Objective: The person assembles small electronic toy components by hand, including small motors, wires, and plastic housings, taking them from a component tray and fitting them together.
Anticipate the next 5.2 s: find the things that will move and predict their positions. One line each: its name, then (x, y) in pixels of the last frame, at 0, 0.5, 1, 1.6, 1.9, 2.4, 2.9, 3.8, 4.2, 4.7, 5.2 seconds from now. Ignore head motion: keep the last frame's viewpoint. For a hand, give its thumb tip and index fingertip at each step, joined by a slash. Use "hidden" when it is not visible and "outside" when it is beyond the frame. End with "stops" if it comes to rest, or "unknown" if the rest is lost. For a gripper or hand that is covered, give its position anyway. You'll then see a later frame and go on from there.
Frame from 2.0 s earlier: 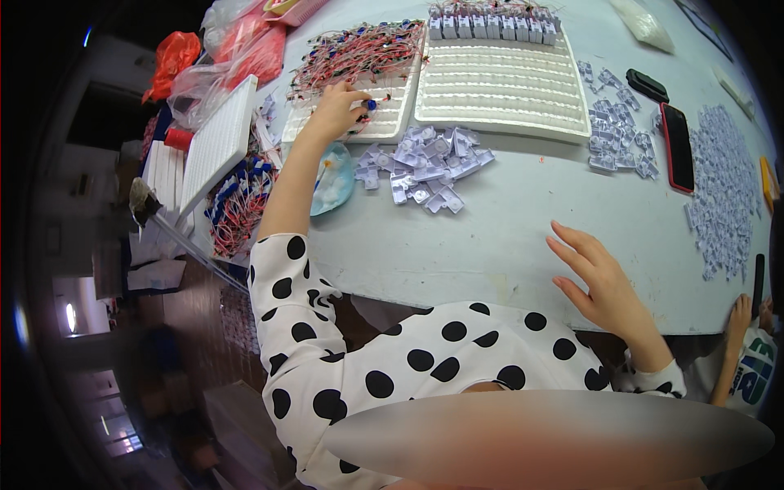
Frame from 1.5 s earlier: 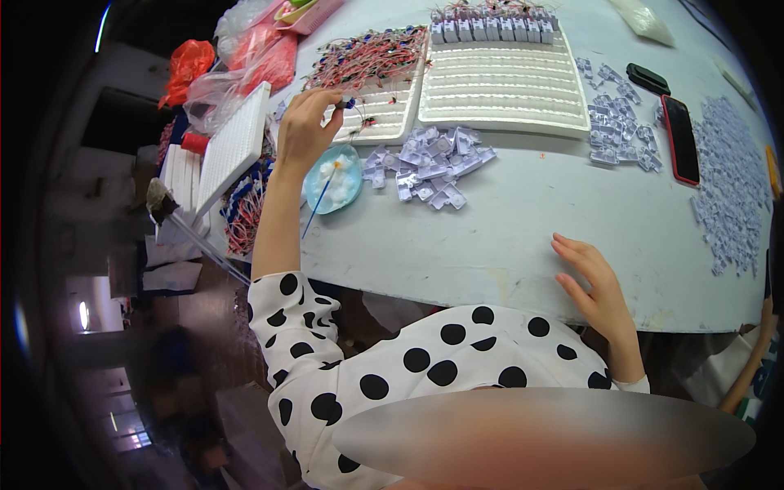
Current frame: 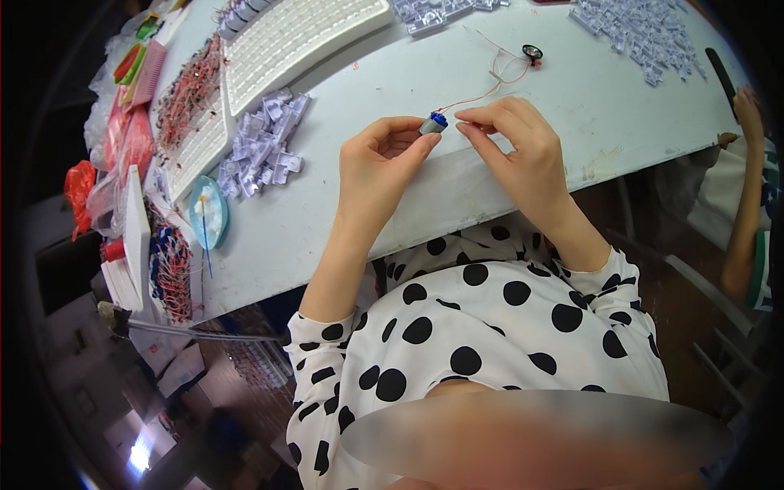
small motor with blue cap and wired speaker: (432, 124) (440, 146) (433, 154) (452, 138) (436, 148) (438, 154) (442, 150) (414, 177) (407, 183) (410, 184) (415, 177)
lavender plastic housing base with gear: hidden hidden hidden hidden hidden (428, 26) (392, 179) (401, 192) (396, 196) (389, 200) (396, 197)
left hand: (433, 142)/(426, 125) (424, 159)/(432, 147) (420, 165)/(424, 157) (282, 164)/(271, 156) (324, 112)/(315, 102) (419, 39)/(416, 33) (361, 174)/(375, 164) (401, 216)/(392, 181) (405, 215)/(396, 182) (346, 223)/(325, 201) (212, 265)/(216, 252)
right hand: (468, 129)/(466, 120) (468, 134)/(463, 116) (442, 147)/(429, 142) (467, 143)/(454, 128) (456, 151)/(445, 139) (450, 163)/(443, 152) (455, 158)/(444, 145) (432, 179)/(416, 169) (425, 189)/(409, 178) (425, 190)/(409, 181) (433, 178)/(414, 172)

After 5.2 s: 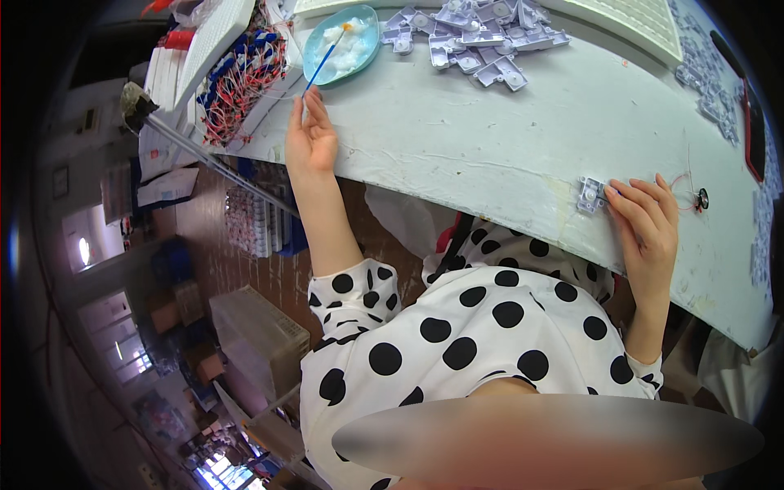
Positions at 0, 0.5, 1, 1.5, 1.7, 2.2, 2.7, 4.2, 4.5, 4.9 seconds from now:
blue-handled brush: (325, 60) (310, 62) (566, 206) (573, 210) (576, 210) (568, 221) (557, 206) (313, 83) stops
left hand: (297, 101)/(311, 91) (248, 113)/(271, 90) (530, 240)/(543, 197) (567, 242)/(553, 200) (567, 243)/(552, 204) (575, 259)/(560, 214) (551, 250)/(541, 210) (508, 70)/(504, 47) (511, 38)/(510, 24) (538, 125)/(543, 112)
right hand: (615, 206)/(611, 190) (613, 211)/(612, 195) (608, 209)/(616, 197) (606, 209)/(616, 200) (605, 210)/(615, 201) (606, 210)/(614, 200) (609, 209)/(617, 200) (631, 237)/(640, 224) (630, 232)/(640, 222) (639, 231)/(648, 225)

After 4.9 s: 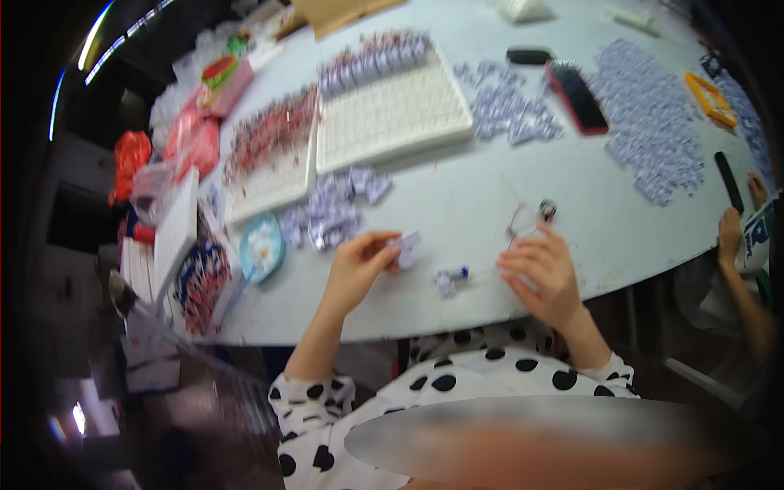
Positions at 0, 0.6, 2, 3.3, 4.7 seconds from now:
lavender plastic housing cover: (405, 249) (401, 253) (423, 282) (426, 286) (441, 277)
left hand: (395, 251)/(398, 238) (406, 274)/(398, 238) (422, 308)/(415, 264) (424, 311)/(421, 268) (430, 303)/(440, 286)
right hand: (507, 273)/(505, 264) (499, 287)/(499, 273) (494, 291)/(491, 265) unknown

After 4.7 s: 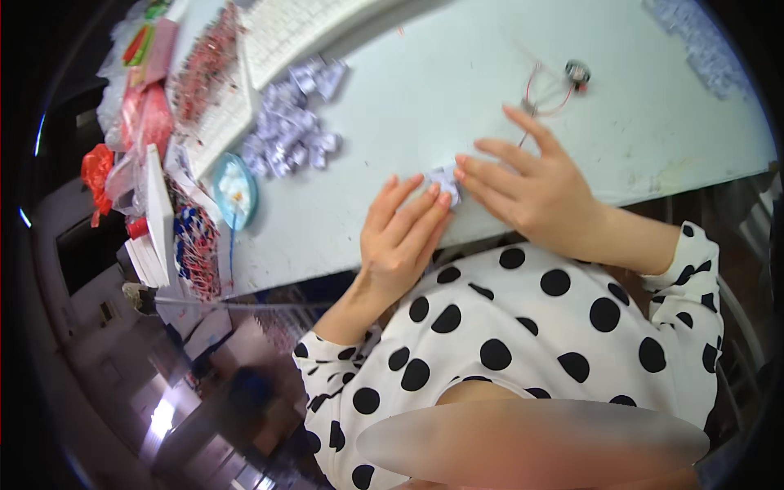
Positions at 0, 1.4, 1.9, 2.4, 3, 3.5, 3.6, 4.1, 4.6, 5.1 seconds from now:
lavender plastic housing base with gear: (447, 190) hidden hidden hidden hidden hidden hidden hidden outside outside
lavender plastic housing cover: (442, 183) hidden hidden hidden hidden hidden hidden hidden outside outside

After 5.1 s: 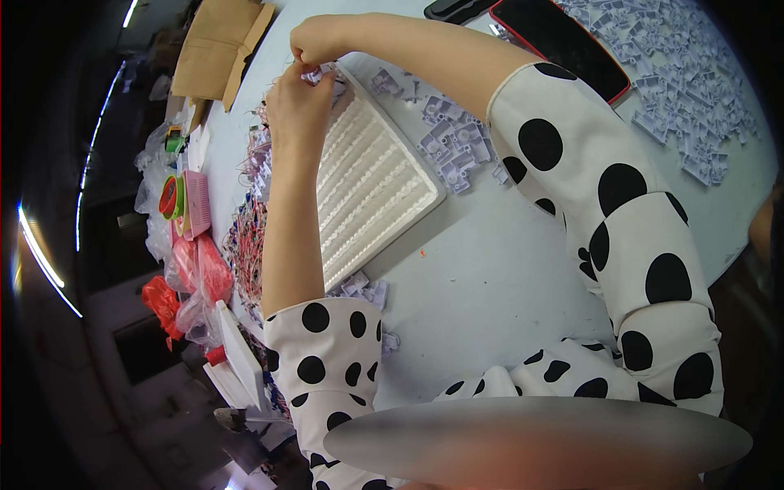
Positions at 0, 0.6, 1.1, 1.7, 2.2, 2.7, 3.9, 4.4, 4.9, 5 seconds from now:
small motor with blue cap and wired speaker: hidden (297, 44) (298, 73) hidden hidden hidden hidden hidden hidden hidden
lavender plastic housing base with gear: (314, 77) (282, 41) (279, 73) (326, 72) (316, 78) (315, 76) (317, 89) (322, 93) stops
lavender plastic housing cover: (311, 75) (281, 34) (278, 67) (323, 69) (314, 75) (313, 74) (312, 88) (319, 92) stops
left hand: (334, 73)/(314, 69) (288, 36)/(271, 32) (285, 66)/(267, 63) (343, 65)/(322, 63) (329, 67)/(312, 70) (328, 65)/(312, 73) (329, 85)/(325, 67) stops
right hand: (310, 63)/(311, 65) (337, 61)/(328, 74) (314, 68)/(300, 75) (326, 63)/(323, 65) (320, 68)/(321, 65) (319, 71)/(321, 67) (338, 98)/(339, 77) (346, 80)/(349, 69) (436, 121)/(435, 104) (477, 175)/(477, 158)

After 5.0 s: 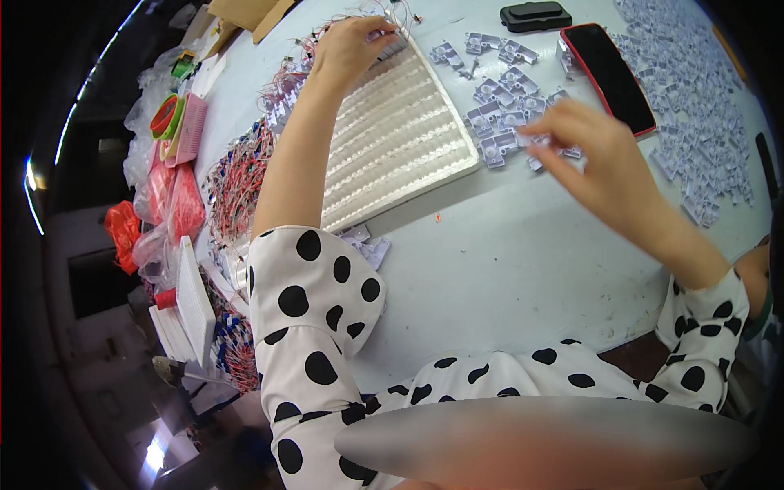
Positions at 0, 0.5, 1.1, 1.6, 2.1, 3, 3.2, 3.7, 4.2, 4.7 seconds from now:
left hand: (395, 36)/(391, 26) (393, 49)/(386, 34) (393, 50)/(386, 34) (302, 48)/(299, 27) (362, 70)/(346, 47) (354, 81)/(345, 58) (352, 79)/(340, 58) (342, 70)/(333, 49) (348, 80)/(338, 57) (342, 72)/(333, 50)
right hand: (535, 153)/(536, 139) (427, 90)/(424, 80) (434, 83)/(434, 81) (427, 88)/(427, 85) (435, 85)/(431, 81) stops

